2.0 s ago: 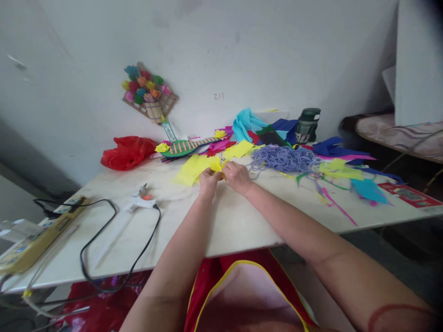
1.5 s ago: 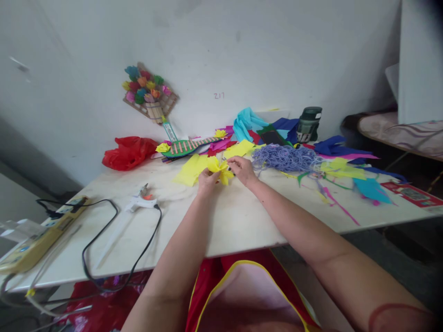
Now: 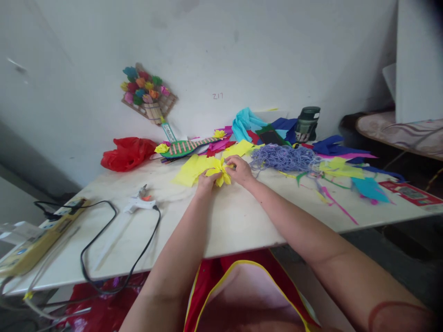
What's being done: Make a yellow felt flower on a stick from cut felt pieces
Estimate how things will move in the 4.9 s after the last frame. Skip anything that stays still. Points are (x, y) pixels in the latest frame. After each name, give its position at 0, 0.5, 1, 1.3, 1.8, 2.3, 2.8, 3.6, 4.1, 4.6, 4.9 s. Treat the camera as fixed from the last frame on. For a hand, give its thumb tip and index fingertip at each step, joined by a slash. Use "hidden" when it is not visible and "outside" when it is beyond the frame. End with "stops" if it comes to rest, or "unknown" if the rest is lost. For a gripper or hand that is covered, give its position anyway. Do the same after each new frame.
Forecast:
right hand: (227, 168)/(227, 167) (229, 165)/(226, 162) (227, 165)/(228, 166) (227, 165)/(227, 168) (222, 171)/(222, 175) (228, 163)/(226, 164) (228, 162)/(228, 162) (229, 167)/(224, 168) (228, 166)/(226, 168) stops

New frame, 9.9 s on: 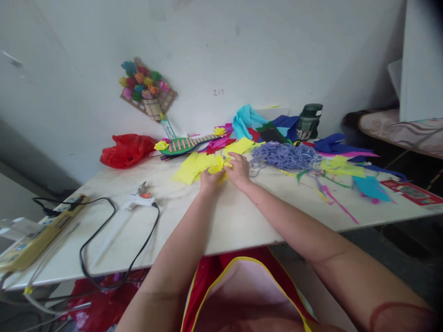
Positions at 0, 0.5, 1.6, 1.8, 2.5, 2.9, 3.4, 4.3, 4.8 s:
yellow felt flower: (219, 168) (220, 169) (220, 169) (218, 167) (221, 169) (217, 167) (216, 167) (205, 164) (207, 165)
right hand: (224, 167)/(223, 168) (227, 168)/(223, 167) (225, 169)/(222, 173) (224, 168)/(221, 171) (225, 168)/(223, 170) (221, 165)/(215, 169) (223, 165)/(215, 168) (225, 174)/(217, 173) (234, 168)/(230, 168)

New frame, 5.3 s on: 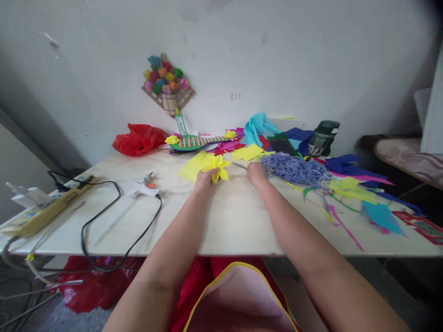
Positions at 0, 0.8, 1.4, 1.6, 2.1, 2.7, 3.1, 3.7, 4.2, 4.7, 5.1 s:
yellow felt flower: (217, 167) (224, 173) (223, 172) (223, 171) (221, 170) (222, 171) (223, 171) (226, 175) (226, 180) (226, 183) (226, 185)
thin wooden stick: hidden (249, 152) (250, 167) (249, 163) (243, 170) (240, 169) (238, 168) (238, 169) (234, 169) (232, 171) (231, 173)
left hand: (220, 168)/(216, 166) (227, 176)/(224, 172) unknown
right hand: (248, 171)/(245, 169) (240, 156)/(245, 160) (242, 149)/(237, 155) (241, 151)/(236, 157) (235, 162)/(234, 166) (233, 164)/(230, 166) (233, 166)/(229, 164) (231, 167)/(228, 167) (230, 170)/(226, 169) stops

